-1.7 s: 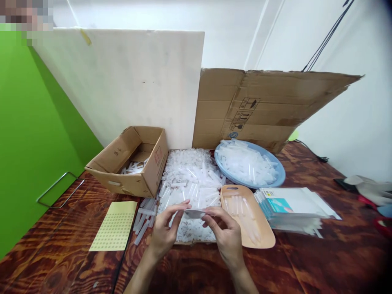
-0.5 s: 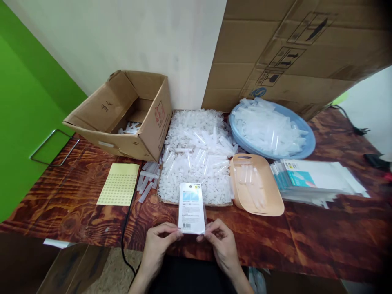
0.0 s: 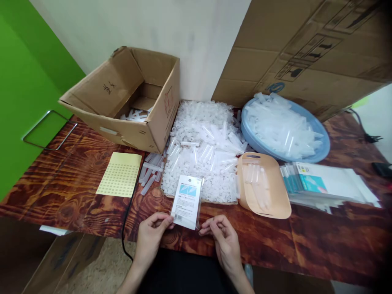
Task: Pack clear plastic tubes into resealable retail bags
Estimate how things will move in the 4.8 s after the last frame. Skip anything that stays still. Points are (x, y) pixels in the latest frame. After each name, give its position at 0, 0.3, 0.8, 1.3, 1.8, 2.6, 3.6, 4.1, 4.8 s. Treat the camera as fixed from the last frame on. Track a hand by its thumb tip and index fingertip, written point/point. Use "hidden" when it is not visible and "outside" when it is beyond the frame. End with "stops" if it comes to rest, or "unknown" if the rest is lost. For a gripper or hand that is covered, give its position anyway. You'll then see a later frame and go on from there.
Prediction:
clear retail bag with teal and white card: (187, 202) (187, 201) (188, 199) (187, 197) (187, 197) (195, 204) (215, 201) (251, 247) hidden
left hand: (174, 217)/(173, 219) (175, 216)/(175, 220) (178, 217)/(179, 222) (177, 216)/(178, 220) (177, 212)/(177, 223) (192, 218)/(186, 229) (209, 215)/(196, 220) (239, 262)/(225, 253) (215, 203)/(209, 211)
right hand: (212, 222)/(211, 224) (199, 228)/(200, 225) (203, 215)/(203, 221) (201, 211)/(202, 221) (200, 210)/(202, 221) (218, 212)/(217, 218) (249, 205)/(232, 206) (280, 243)/(251, 213) (266, 189)/(259, 185)

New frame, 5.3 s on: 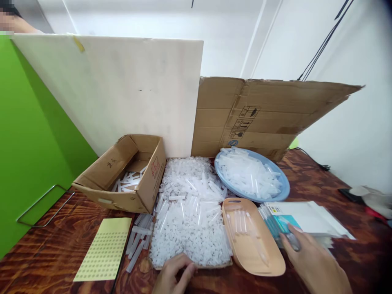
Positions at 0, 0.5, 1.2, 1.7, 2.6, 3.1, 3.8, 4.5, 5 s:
clear retail bag with teal and white card: (303, 219) (189, 252) (181, 291) outside outside stops
clear plastic tube: (292, 240) (256, 246) (201, 255) outside outside stops
clear plastic tube: hidden hidden hidden hidden hidden (217, 224) (204, 241) (205, 249) (215, 225)
white adhesive backing strip: hidden hidden (202, 237) (203, 242) outside stops
left hand: (195, 263)/(197, 277) (180, 228)/(194, 235) (185, 269)/(190, 272) (187, 274)/(192, 276) (171, 204)/(173, 206) (190, 241)/(193, 241) (193, 241)/(186, 226) (196, 242)/(190, 233) (180, 202)/(184, 200)
right hand: (287, 237)/(283, 227) (219, 282)/(210, 260) (210, 234)/(210, 231) (205, 266)/(196, 263) (205, 207)/(205, 201) (214, 230)/(214, 220) (208, 238)/(208, 241) (212, 244)/(212, 250) (218, 229)/(218, 231)

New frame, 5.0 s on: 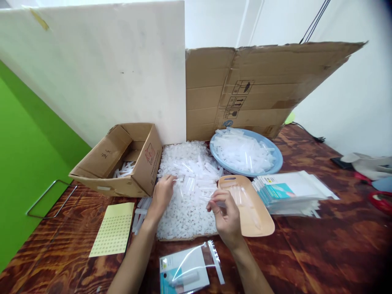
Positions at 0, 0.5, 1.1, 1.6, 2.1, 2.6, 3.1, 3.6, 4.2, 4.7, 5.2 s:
clear retail bag with teal and white card: (186, 272) (186, 272) (186, 272) (186, 272) (186, 272) (186, 272) (186, 272) (184, 276) (186, 277) (192, 274) (186, 248)
clear plastic tube: (186, 280) (186, 280) (186, 280) (186, 280) (186, 280) (186, 280) (186, 280) (185, 285) (184, 287) (191, 283) (185, 261)
clear plastic tube: (208, 199) (210, 204) (200, 211) (191, 225) (194, 231) (195, 227) (193, 234) (227, 239) (225, 228) (205, 239) (190, 247)
white adhesive backing strip: (216, 262) (216, 262) (216, 262) (216, 262) (216, 262) (216, 262) (216, 262) (213, 264) (213, 249) (217, 238) (202, 210)
left hand: (177, 184)/(181, 182) (175, 177)/(178, 176) (189, 211)/(188, 207) (189, 229)/(191, 220) (190, 236)/(191, 228) (189, 234)/(193, 232) (186, 236)/(189, 239) (176, 269)/(179, 254) (181, 268)/(179, 268) (188, 259)/(188, 260) (179, 238)/(184, 237)
right hand: (212, 202)/(211, 204) (215, 204)/(215, 205) (212, 212)/(210, 210) (197, 224)/(195, 224) (201, 221)/(199, 229) (198, 223)/(197, 225) (198, 235)/(197, 237) (223, 239)/(221, 235) (224, 230)/(230, 225) (212, 238)/(211, 232) (236, 232)/(215, 223)

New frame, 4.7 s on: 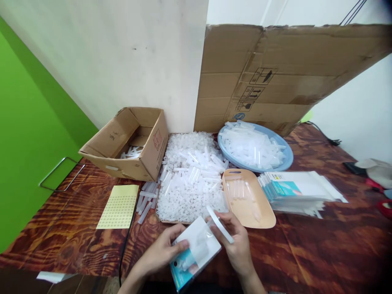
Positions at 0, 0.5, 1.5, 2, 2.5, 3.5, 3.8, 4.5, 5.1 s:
clear retail bag with teal and white card: (194, 253) (189, 230) (208, 252) (204, 248) (213, 233) (196, 197) (195, 198) (191, 216) (188, 218)
clear plastic tube: (192, 261) (188, 241) hidden hidden hidden hidden hidden hidden hidden
clear plastic tube: (208, 225) (193, 229) hidden hidden hidden hidden hidden hidden hidden
white adhesive backing strip: (220, 225) (207, 198) (210, 210) hidden hidden hidden hidden hidden hidden
left hand: (190, 240)/(190, 241) (183, 221)/(187, 221) (207, 211)/(212, 206) (197, 203)/(199, 210) unknown
right hand: (216, 224)/(214, 218) (241, 221)/(219, 211) (206, 213)/(202, 222) (199, 215)/(195, 224) (214, 204)/(205, 200) (208, 198)/(207, 199) (207, 202)/(204, 201) (206, 239)/(206, 240) (202, 235)/(204, 244)

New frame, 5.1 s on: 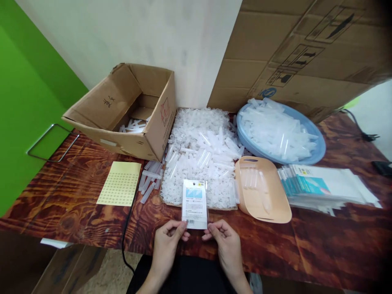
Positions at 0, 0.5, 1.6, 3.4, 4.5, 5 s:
clear retail bag with teal and white card: (195, 204) (194, 203) (196, 213) hidden hidden hidden
clear retail bag with teal and white card: (333, 185) (333, 185) (333, 185) (333, 185) (197, 216) (192, 218)
clear plastic tube: hidden hidden hidden (364, 215) (225, 198) (212, 212)
left hand: (186, 222)/(187, 226) (187, 219)/(187, 227) (203, 226)/(202, 221) (215, 205)/(222, 206) (191, 207)/(187, 216) (189, 212)/(182, 218)
right hand: (209, 223)/(209, 230) (208, 219)/(209, 227) (226, 221)/(220, 226) (368, 226)/(372, 213) (235, 216)/(225, 206) (224, 225)/(219, 204)

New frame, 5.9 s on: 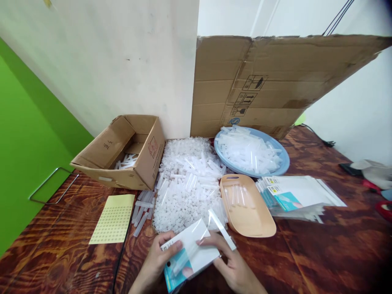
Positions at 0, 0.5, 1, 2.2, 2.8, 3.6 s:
clear retail bag with teal and white card: (190, 255) (182, 272) (184, 264) stops
clear plastic tube: (186, 259) (179, 284) (179, 273) stops
clear plastic tube: hidden hidden hidden (177, 226) (139, 227) (158, 228)
left hand: (182, 243)/(175, 250) (175, 262)/(174, 252) (183, 199)/(177, 200) (182, 225)/(185, 214) (139, 216)/(143, 220) (167, 220)/(170, 207)
right hand: (211, 256)/(199, 245) (214, 213)/(208, 213) (209, 202)/(210, 208) (182, 220)/(180, 226) unknown

